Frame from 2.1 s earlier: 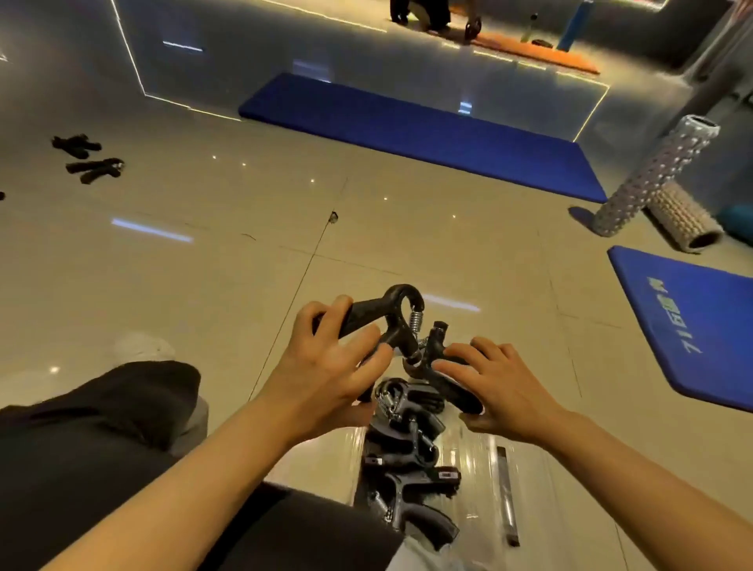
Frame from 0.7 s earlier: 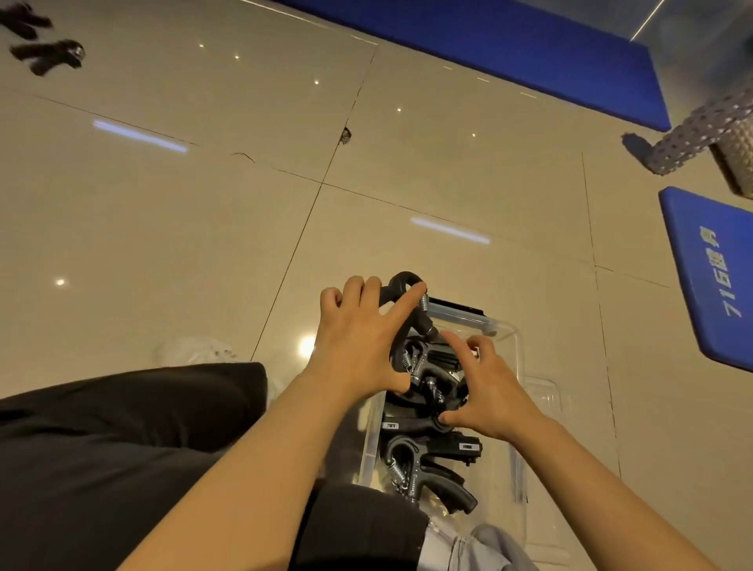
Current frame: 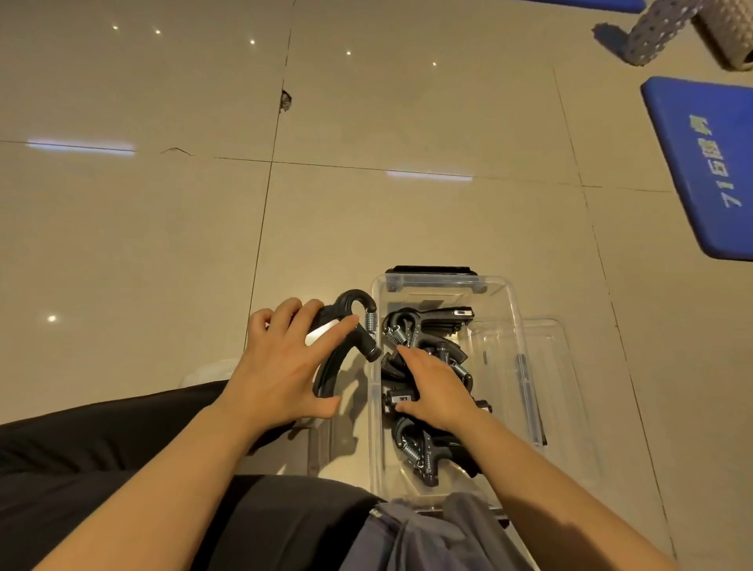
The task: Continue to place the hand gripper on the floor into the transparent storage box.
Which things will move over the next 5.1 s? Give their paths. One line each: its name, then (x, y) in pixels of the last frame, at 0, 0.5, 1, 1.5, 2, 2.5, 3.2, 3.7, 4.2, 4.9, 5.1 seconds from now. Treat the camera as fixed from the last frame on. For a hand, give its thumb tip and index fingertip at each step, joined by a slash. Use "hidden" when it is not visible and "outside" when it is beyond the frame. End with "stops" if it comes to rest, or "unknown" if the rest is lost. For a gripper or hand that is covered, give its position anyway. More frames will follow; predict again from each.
black hand gripper: (341, 330) (342, 325) (373, 308) (430, 323) (418, 337) (424, 335) (431, 330) (425, 330) (424, 333) hidden hidden
left hand: (342, 394)/(341, 317) (343, 391)/(339, 308) (387, 384)/(361, 287) (401, 450)/(406, 334) (382, 432)/(378, 333) (383, 430)/(384, 329) (383, 428)/(385, 327) (384, 425)/(383, 326) (375, 384)/(381, 322) outside outside
right hand: (393, 405)/(397, 342) (384, 414)/(389, 351) (418, 325)/(424, 311) (461, 333)/(457, 317) (425, 375)/(410, 352) (439, 364)/(440, 311) (449, 368)/(461, 353) (450, 348)/(445, 308) (440, 339)/(439, 308) outside outside

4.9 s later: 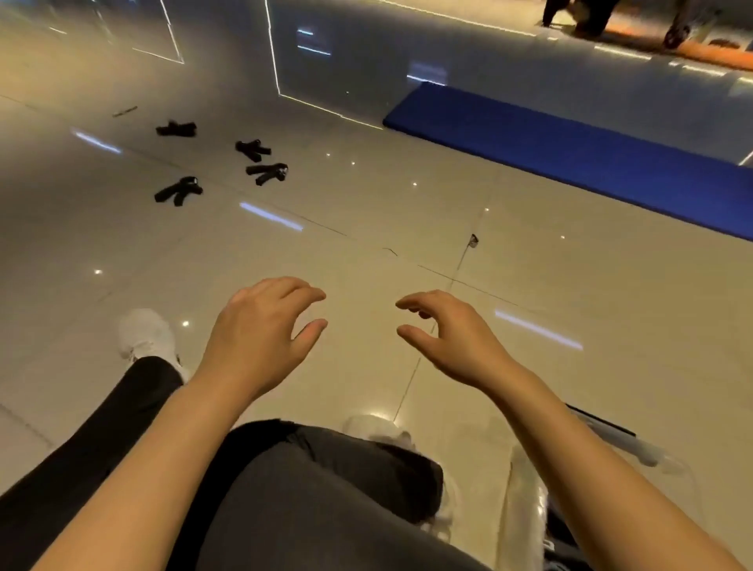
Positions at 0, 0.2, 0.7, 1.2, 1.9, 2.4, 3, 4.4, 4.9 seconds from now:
black hand gripper: (180, 190) (180, 190) (180, 190) (180, 190) (180, 190) (180, 190) (186, 188) (207, 202) (186, 192)
black hand gripper: (268, 173) (268, 173) (268, 173) (268, 173) (268, 173) (268, 173) (269, 169) (277, 216) (264, 204)
left hand: (319, 320)/(317, 296) (199, 251)/(200, 235) (180, 221)/(176, 190) (97, 146)/(108, 134) (136, 134)/(147, 128) (179, 197)/(178, 182) (189, 191)/(177, 185) (193, 213)/(202, 187) (182, 205)/(194, 172)
right hand: (396, 324)/(393, 301) (274, 275)/(271, 263) (228, 218)/(231, 206) (127, 113)/(140, 87) (181, 126)/(187, 112) (247, 196)/(247, 184) (249, 182)/(253, 172) (262, 222)/(281, 201) (258, 210)/(254, 180)

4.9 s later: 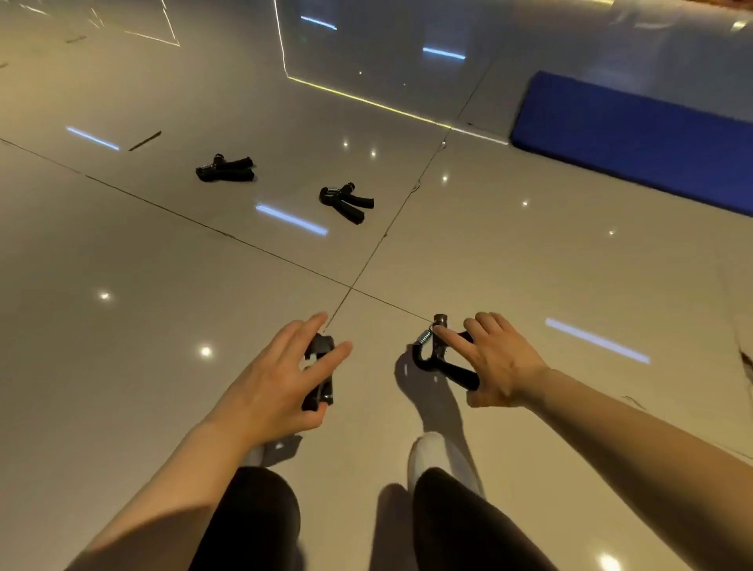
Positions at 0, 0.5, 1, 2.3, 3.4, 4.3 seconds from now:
black hand gripper: (445, 356) outside hidden hidden hidden hidden
right hand: (457, 392)/(435, 321) outside unknown

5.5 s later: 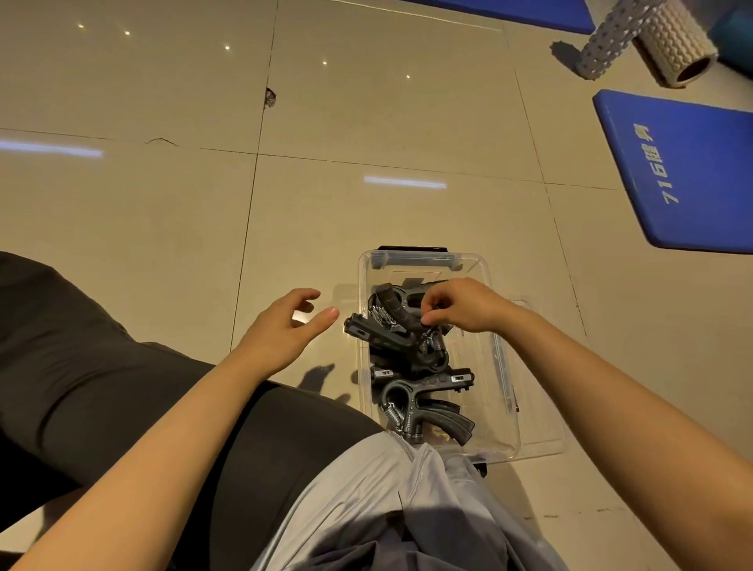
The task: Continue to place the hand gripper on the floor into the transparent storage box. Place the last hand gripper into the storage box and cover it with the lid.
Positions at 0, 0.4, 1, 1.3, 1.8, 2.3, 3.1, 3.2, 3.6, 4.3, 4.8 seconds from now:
black hand gripper: (398, 333) (416, 349) (395, 350) (387, 356) (404, 353) (376, 367) hidden hidden hidden hidden hidden
left hand: (334, 306)/(323, 289) (336, 316)/(324, 297) (342, 328)/(330, 305) (332, 320)/(331, 299) (365, 377)/(379, 313) (296, 301)/(296, 268) outside outside outside outside outside
right hand: (421, 320)/(424, 318) (438, 328)/(434, 330) (394, 350)/(400, 319) (383, 336)/(387, 323) (391, 373)/(408, 335) (333, 303)/(339, 279) outside outside outside outside outside

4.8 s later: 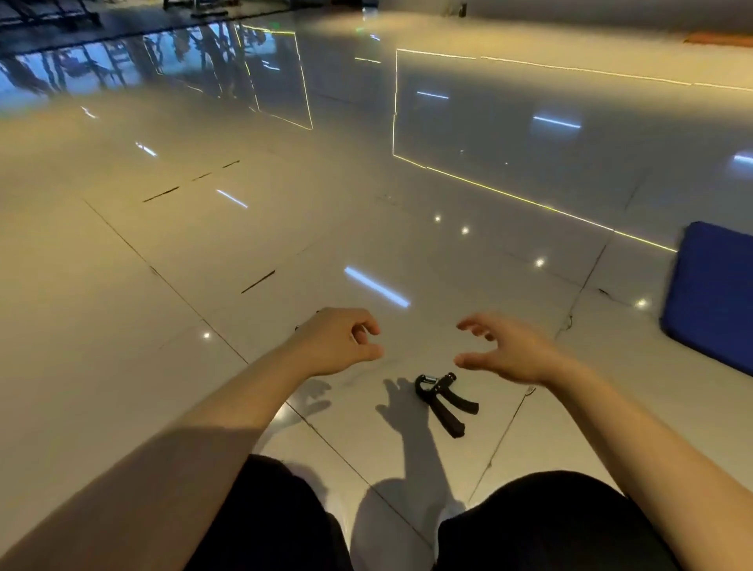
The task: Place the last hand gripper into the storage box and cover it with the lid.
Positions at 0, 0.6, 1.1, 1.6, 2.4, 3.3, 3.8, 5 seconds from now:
black hand gripper: (323, 332) (323, 332) (323, 326) (330, 347) (352, 376) hidden hidden hidden
left hand: (382, 348)/(380, 334) (342, 361)/(343, 333) (334, 356)/(335, 337) (336, 370)/(342, 362) (361, 418)/(368, 385) unknown
right hand: (453, 358)/(454, 323) (435, 424)/(453, 399) (439, 435)/(457, 396) (449, 441)/(460, 404) (453, 438)/(459, 402) unknown

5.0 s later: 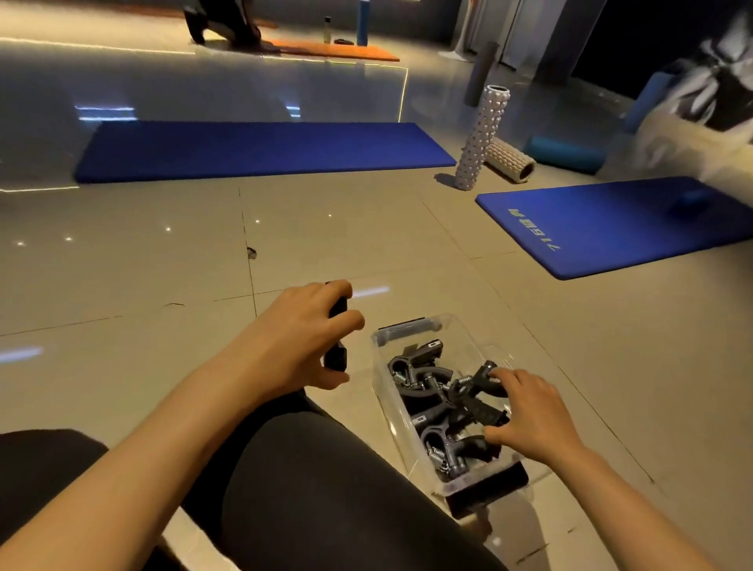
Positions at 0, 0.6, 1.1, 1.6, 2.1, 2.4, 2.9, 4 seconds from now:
black hand gripper: (476, 397) (429, 357) (417, 354) (413, 365) stops
black hand gripper: (335, 330) (358, 318) (371, 339) (353, 347) (352, 347) (388, 321) (430, 328) (446, 394)
left hand: (328, 398)/(343, 334) (366, 363)/(370, 309) (390, 381)/(380, 332) (370, 390)/(358, 341) (370, 386)/(358, 336) (413, 347)/(399, 300) (455, 324)/(421, 291) (466, 420)/(448, 367)
right hand: (478, 428)/(486, 367) (430, 366)/(446, 340) (420, 326)/(429, 332) (428, 366)/(428, 358) (425, 364)/(426, 355) (423, 357)/(422, 351) (444, 346)/(436, 323) (465, 423)/(454, 402)

